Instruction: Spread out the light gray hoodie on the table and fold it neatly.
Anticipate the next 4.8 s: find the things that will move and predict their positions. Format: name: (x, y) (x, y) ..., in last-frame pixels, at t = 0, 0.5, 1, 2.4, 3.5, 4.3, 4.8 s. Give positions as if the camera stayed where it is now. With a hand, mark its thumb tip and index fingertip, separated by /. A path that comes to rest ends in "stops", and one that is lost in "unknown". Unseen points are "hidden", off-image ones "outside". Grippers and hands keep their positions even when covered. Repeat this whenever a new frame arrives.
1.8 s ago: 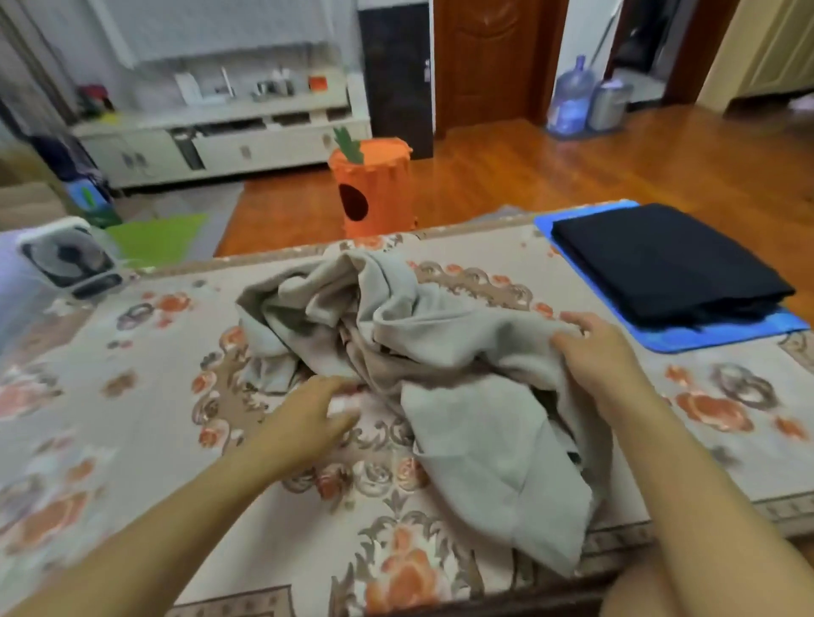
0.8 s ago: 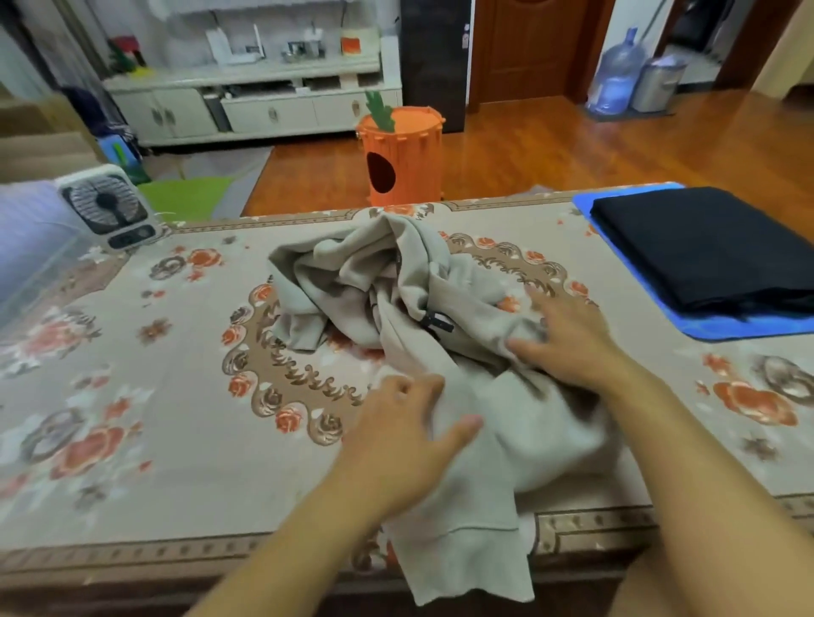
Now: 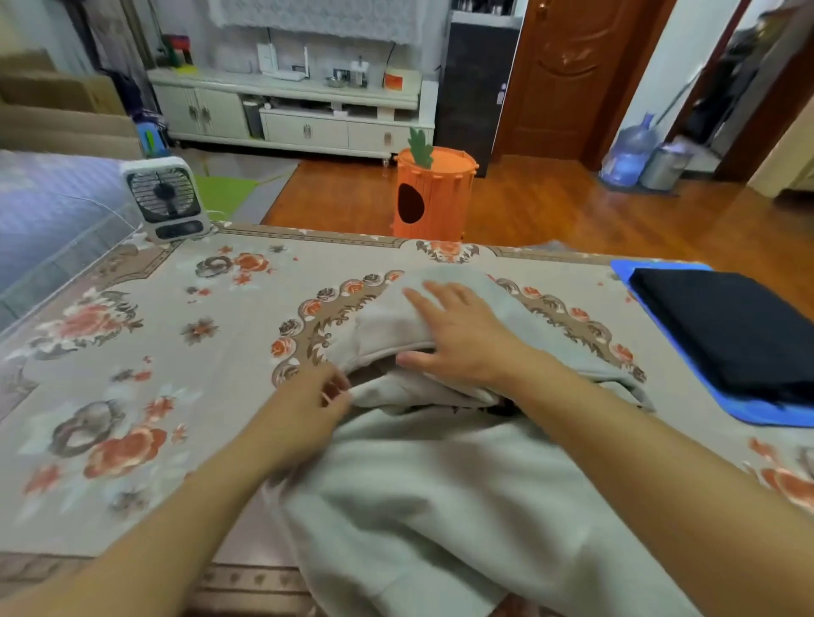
light gray hoodie: (464, 439) (503, 411) (491, 433) (451, 426) (496, 272) (433, 394) (410, 439)
left hand: (360, 393)/(355, 391) (337, 409)/(340, 407) (356, 401)/(347, 403) (346, 370)/(344, 326) (602, 94)/(456, 11) unknown
right hand: (402, 355)/(406, 296) (645, 278)/(658, 276) (473, 326)/(504, 307) (422, 310)/(406, 291) outside unknown

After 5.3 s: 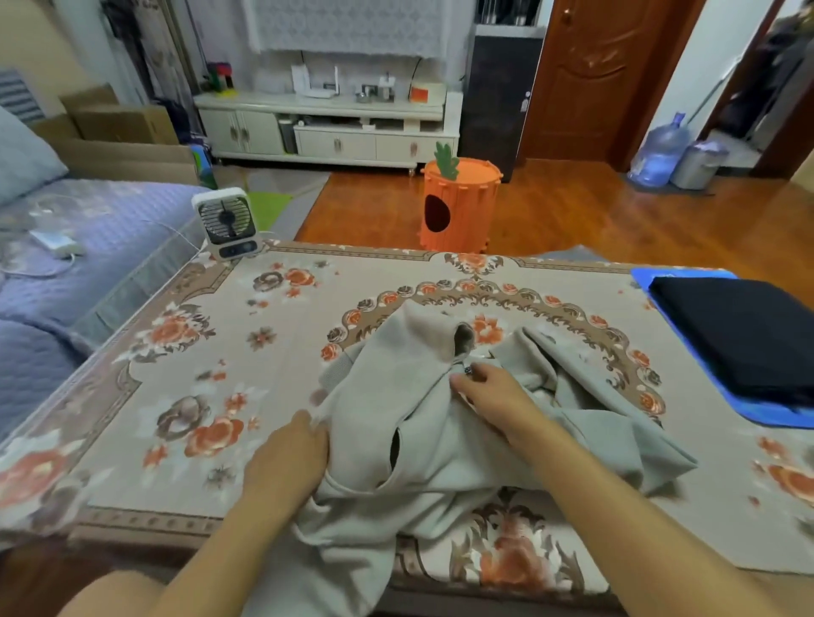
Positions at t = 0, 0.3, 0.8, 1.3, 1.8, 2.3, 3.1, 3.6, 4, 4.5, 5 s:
light gray hoodie: (439, 439) (442, 437) (422, 447) (437, 431) (507, 9) (561, 69) (478, 288) (468, 333) (472, 337) (506, 297) (500, 301)
left hand: (316, 417)/(313, 434) (362, 404)/(355, 413) (332, 407)/(340, 417) (292, 368)/(295, 385) outside outside (364, 77)/(370, 96) (416, 391)/(402, 366) (430, 402)/(428, 353) (406, 328)/(408, 325) (547, 393)/(493, 369)
right hand: (451, 376)/(458, 385) (456, 325)/(453, 335) (403, 351)/(412, 324) (470, 357)/(474, 374) unknown

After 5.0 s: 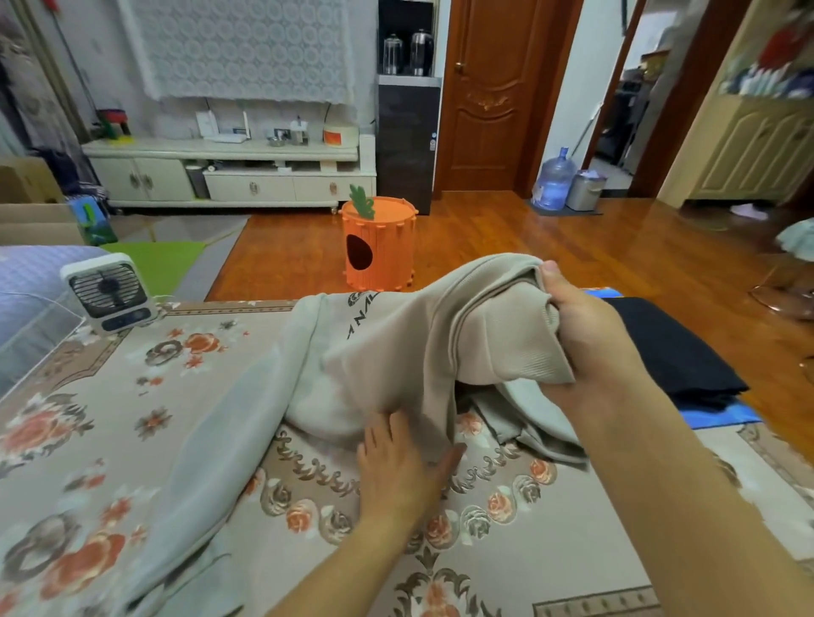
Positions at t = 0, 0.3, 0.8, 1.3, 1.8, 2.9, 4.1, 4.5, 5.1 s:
light gray hoodie: (394, 363) (407, 357) (372, 471) (389, 476) (350, 487) (365, 491) (301, 394) (363, 460) (362, 490)
left hand: (455, 445)/(403, 426) (356, 428)/(356, 414) outside/(138, 599) outside outside/(178, 616) (19, 568)/(14, 561) outside (204, 531)/(194, 515) outside
right hand: (539, 263)/(507, 276) (567, 252)/(538, 265) (552, 568)/(524, 546) (650, 579)/(623, 529) outside/(479, 607) (334, 506)/(321, 471) (226, 349)/(231, 311) (387, 443)/(398, 427) (561, 567)/(573, 568)

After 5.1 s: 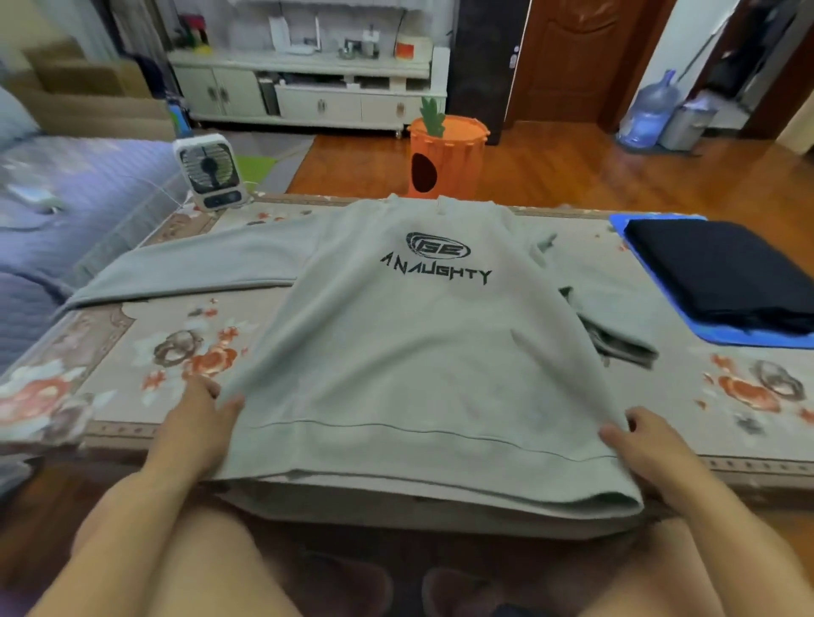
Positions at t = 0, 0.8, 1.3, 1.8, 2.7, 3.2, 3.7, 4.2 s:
light gray hoodie: (426, 343) (430, 342) (430, 347) (412, 360) (413, 323) (408, 333) stops
left hand: (240, 395)/(222, 404) (288, 461)/(305, 457) (282, 461)/(284, 443) (176, 442)/(176, 442) (539, 315)/(521, 289) (558, 334)/(551, 308) (558, 332)/(551, 310) (561, 330)/(562, 305)
right hand: (602, 423)/(613, 427) (522, 508)/(512, 442) (564, 476)/(554, 463) (591, 448)/(612, 442) (770, 223)/(769, 205) (795, 333)/(790, 320) outside/(809, 296) outside

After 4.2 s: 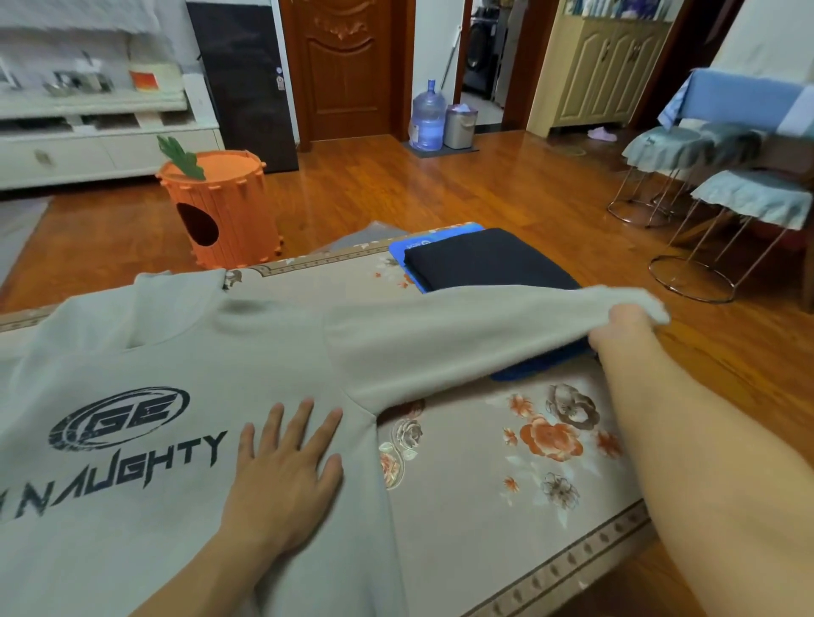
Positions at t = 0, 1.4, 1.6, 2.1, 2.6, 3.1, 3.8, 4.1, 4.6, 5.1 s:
light gray hoodie: (140, 502) outside outside outside (33, 506) (57, 532) (211, 474) (209, 457) stops
left hand: (330, 454)/(333, 404) outside outside outside outside outside outside outside stops
right hand: (625, 295)/(620, 290) outside outside (95, 560)/(121, 488) outside outside (176, 313)/(183, 298) (123, 288)/(130, 286) (130, 273)/(144, 270) (158, 264)/(163, 262)

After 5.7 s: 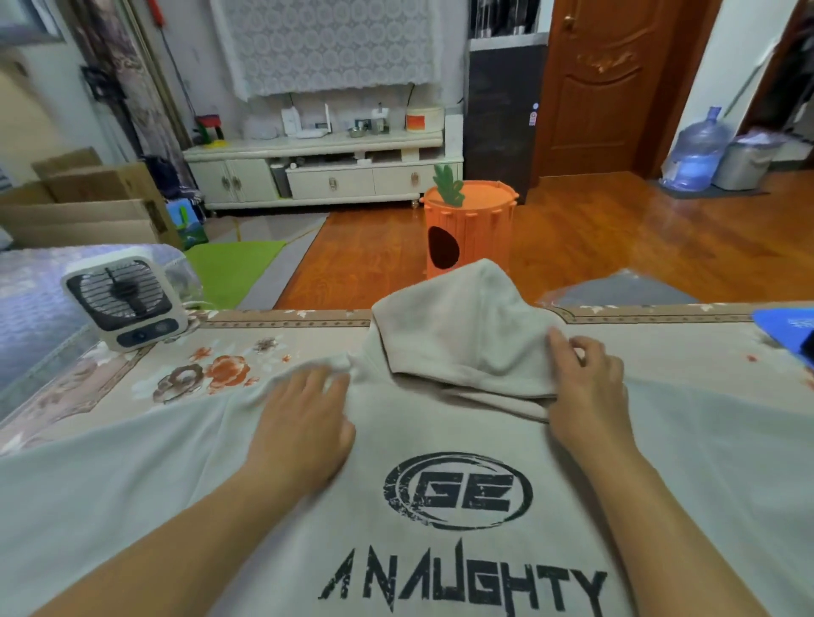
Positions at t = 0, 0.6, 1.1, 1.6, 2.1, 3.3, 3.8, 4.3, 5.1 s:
light gray hoodie: (452, 515) (448, 492) (454, 524) (463, 528) (463, 493) outside outside (463, 615) (413, 589)
left hand: (341, 416)/(337, 384) (359, 284)/(368, 256) (366, 452)/(384, 379) (345, 421)/(343, 391) (369, 321)/(366, 328) (358, 505)/(356, 505) (347, 480)/(354, 459) (312, 458)/(336, 475) (336, 500)/(336, 463)
right hand: (576, 399)/(559, 338) (591, 368)/(584, 320) (547, 394)/(515, 346) (557, 439)/(539, 406) (491, 326)/(493, 320) (551, 476)/(569, 497) (586, 472)/(593, 475) (581, 453)/(589, 446) (368, 383)/(372, 394)

